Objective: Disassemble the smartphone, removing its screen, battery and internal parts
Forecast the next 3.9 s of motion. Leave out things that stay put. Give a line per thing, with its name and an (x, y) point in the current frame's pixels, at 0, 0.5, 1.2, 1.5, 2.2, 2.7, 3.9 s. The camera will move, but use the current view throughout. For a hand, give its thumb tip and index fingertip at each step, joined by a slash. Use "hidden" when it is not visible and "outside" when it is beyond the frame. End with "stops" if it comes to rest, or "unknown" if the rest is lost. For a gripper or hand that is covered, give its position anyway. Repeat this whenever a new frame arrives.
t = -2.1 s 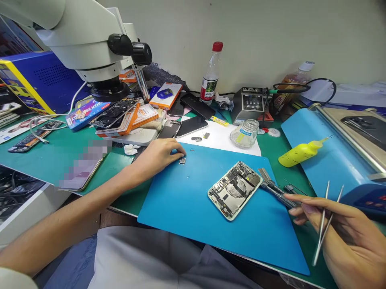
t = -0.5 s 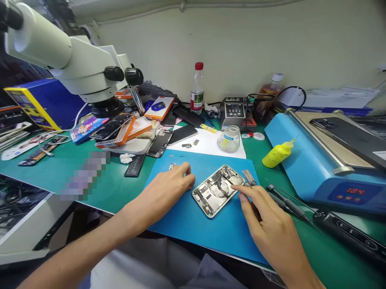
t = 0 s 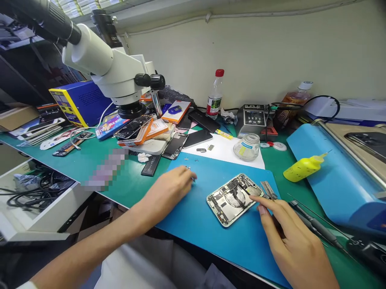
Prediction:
opened white smartphone chassis: (234, 199) (232, 200) (225, 206) (220, 208) (227, 204) (232, 202) (231, 199)
metal tweezers: hidden (289, 211) (322, 242) (323, 250) (328, 272) stops
gray precision screwdriver: (268, 207) (268, 207) (268, 207) (260, 215) (286, 205) (268, 199) (210, 184)
small SIM card tray: (183, 174) (167, 166) stops
left hand: (189, 178)/(192, 179) (182, 184)/(184, 185) (212, 222)/(213, 192) (207, 229)/(205, 196) (218, 228)/(217, 213) (217, 227)/(210, 223) (209, 218)/(216, 219)
right hand: (262, 209)/(251, 197) (276, 205)/(281, 187) (326, 242)/(317, 228) (278, 225)/(265, 212) (299, 208)/(301, 203) (286, 204)/(303, 192) (226, 205)/(234, 181)

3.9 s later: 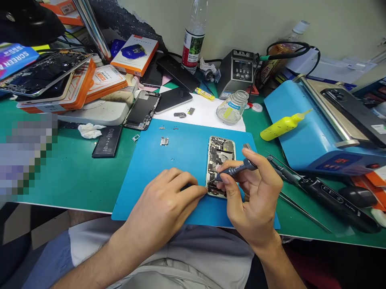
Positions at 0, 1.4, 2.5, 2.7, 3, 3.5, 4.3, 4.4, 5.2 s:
gray precision screwdriver: (235, 170) (225, 179) (249, 178) (249, 179) (248, 180) (244, 187) (246, 185) (250, 182) (234, 187)
left hand: (201, 193)/(207, 191) (199, 193)/(205, 191) (203, 174)/(202, 180) (202, 172)/(201, 179) (203, 172)/(198, 184) (206, 179)/(203, 182) (211, 181)/(213, 183) (211, 181)/(213, 183) (199, 169)/(196, 184)
right hand: (220, 176)/(237, 150) (220, 187)/(231, 162) (233, 180)/(258, 157) (232, 180)/(257, 158) (230, 181)/(258, 162) (233, 188)/(250, 167) (235, 185)/(257, 162) (236, 181)/(261, 159) (218, 181)/(215, 186)

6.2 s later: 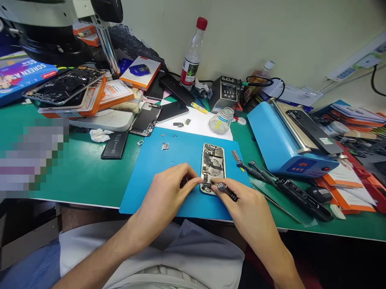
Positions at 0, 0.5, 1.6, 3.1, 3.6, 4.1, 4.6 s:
opened white smartphone chassis: (213, 169) (214, 169) (214, 169) (206, 184) (205, 171) stops
gray precision screwdriver: (225, 189) (226, 184) (277, 178) hidden hidden hidden hidden
small dark metal bracket: (206, 185) hidden (186, 143) stops
left hand: (198, 179)/(196, 185) (159, 153)/(158, 159) (187, 132)/(186, 138) (199, 202)/(198, 173) (192, 188)/(198, 174) (187, 190)/(202, 163) (188, 187)/(199, 159)
right hand: (217, 184)/(211, 182) (214, 181)/(213, 186) (265, 172)/(264, 157) (263, 178)/(257, 169) (248, 166)/(247, 164) (260, 166)/(260, 166) (259, 165)/(267, 164)

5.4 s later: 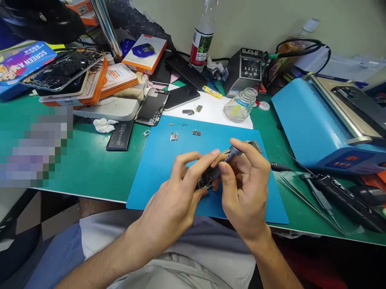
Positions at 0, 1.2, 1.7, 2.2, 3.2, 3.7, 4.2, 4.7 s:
opened white smartphone chassis: (214, 169) (225, 165) (217, 164) (220, 169) (220, 174) (223, 172) (223, 170) (219, 165)
dark gray precision screwdriver: (282, 168) (282, 168) (282, 168) (282, 168) (282, 168) (282, 168) (324, 158) (220, 179)
gray precision screwdriver: (226, 161) (217, 164) (223, 159) (243, 167) (311, 162) (275, 146) stops
left hand: (201, 187)/(217, 152) (199, 185)/(215, 152) (201, 186)/(219, 152) (207, 185)/(207, 188) (178, 152)/(178, 151) (217, 197)/(207, 169) (221, 203)/(191, 174) (220, 193)/(186, 171)
right hand: (219, 166)/(230, 143) (217, 172)/(214, 144) (221, 170)/(231, 140) (237, 173)/(263, 144) (300, 165)/(367, 135) (281, 161)/(271, 154) (301, 153)/(383, 110) (211, 180)/(215, 159)

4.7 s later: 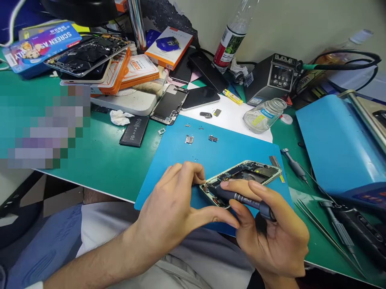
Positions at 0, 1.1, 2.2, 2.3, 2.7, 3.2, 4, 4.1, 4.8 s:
opened white smartphone chassis: (240, 182) (240, 182) (238, 179) (239, 180) (239, 180) (238, 180) (242, 190) (239, 192) (237, 196)
dark gray precision screwdriver: (242, 200) (241, 201) (231, 200) (224, 199) (231, 202) (234, 200) (251, 198) (249, 195) (284, 191)
left hand: (240, 216)/(201, 181) (242, 215)/(201, 182) (238, 217)/(203, 183) (236, 215)/(204, 182) (236, 222)/(205, 182) (240, 225)/(205, 182) (235, 232)/(210, 187) (233, 234)/(211, 188) (212, 174)/(210, 180)
right hand: (228, 197)/(244, 179) (225, 197)/(236, 180) (231, 209)/(222, 196) (227, 204)/(221, 199) (238, 211)/(235, 194) (247, 210)/(247, 184) (244, 193)/(262, 175) (244, 190)/(256, 171) (286, 182)/(287, 166)

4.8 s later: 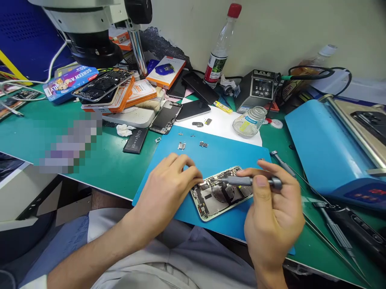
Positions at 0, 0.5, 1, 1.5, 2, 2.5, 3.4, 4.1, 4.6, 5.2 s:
opened white smartphone chassis: (222, 193) (220, 196) (224, 183) (222, 182) (221, 181) (223, 183) (219, 196) (226, 194) stops
dark gray precision screwdriver: (251, 181) (244, 178) (223, 194) (221, 193) (218, 192) (219, 192) (242, 179) (269, 184) (295, 199) (340, 204)
left hand: (200, 174)/(199, 180) (204, 207)/(202, 183) (216, 215)/(191, 188) (216, 214)/(191, 187) (213, 211)/(189, 185) (214, 212)/(191, 188) (203, 173)/(201, 175) (192, 155)/(198, 155) (189, 176)/(186, 173) (220, 210)/(212, 179)
right hand: (255, 175)/(257, 162) (248, 177)/(258, 157) (217, 193)/(216, 184) (214, 193)/(212, 182) (217, 199)/(213, 180) (216, 197)/(222, 173) (249, 175)/(249, 162) (277, 184)/(276, 168) (305, 182)/(317, 162) (341, 194)/(336, 177)

